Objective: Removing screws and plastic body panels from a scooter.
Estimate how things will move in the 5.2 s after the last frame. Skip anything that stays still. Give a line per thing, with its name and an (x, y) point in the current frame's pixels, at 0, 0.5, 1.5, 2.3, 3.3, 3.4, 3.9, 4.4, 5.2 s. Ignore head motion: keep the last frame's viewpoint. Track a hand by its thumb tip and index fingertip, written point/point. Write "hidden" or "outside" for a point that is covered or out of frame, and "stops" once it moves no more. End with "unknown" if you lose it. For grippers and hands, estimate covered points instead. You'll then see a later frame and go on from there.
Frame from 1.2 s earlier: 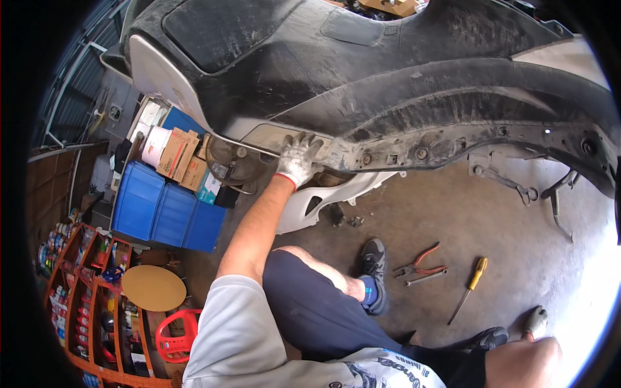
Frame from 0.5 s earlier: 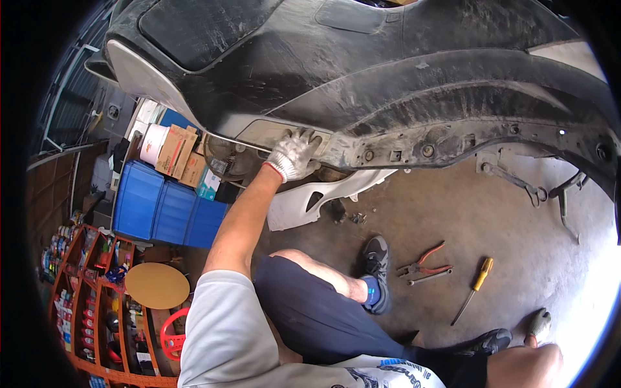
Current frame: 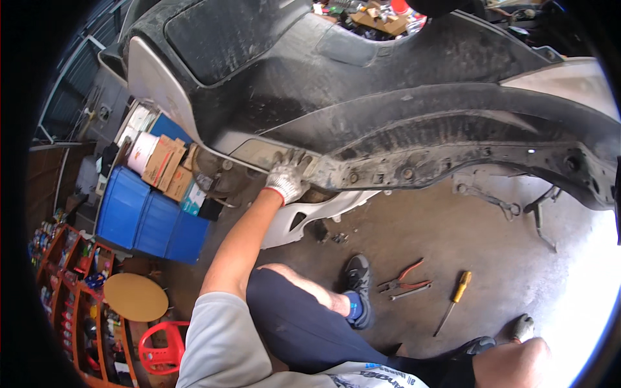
yellow-handled screwdriver: hidden hidden hidden hidden (584, 135) (581, 135) (582, 137) (586, 133) (592, 125)
left hand: (308, 183)/(308, 156) (314, 188)/(314, 158) (318, 189)/(317, 157) (594, 221)/(591, 254) (586, 114)/(591, 130) (584, 113)/(589, 129) (584, 116)/(591, 132) (583, 110)/(591, 125) (589, 115)/(599, 124)

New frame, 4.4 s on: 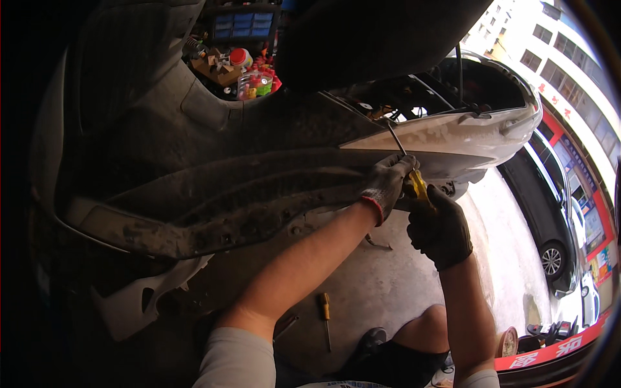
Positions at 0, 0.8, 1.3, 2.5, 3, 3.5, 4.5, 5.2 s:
yellow-handled screwdriver: (412, 172) (417, 165) (419, 166) (420, 161) (414, 162) (419, 164) stops
left hand: (410, 157)/(415, 164) (414, 158)/(423, 162) (416, 157)/(424, 159) (423, 149)/(425, 157) (418, 149)/(420, 157) (417, 145)/(420, 155) (406, 148)/(388, 127) (396, 145)/(382, 125)
right hand: (430, 184)/(415, 190) (427, 184)/(430, 170) (435, 188)/(427, 175) (437, 189)/(435, 170) (436, 193)/(432, 174) (434, 195)/(430, 176) (444, 180)/(434, 170) (432, 183)/(422, 171)

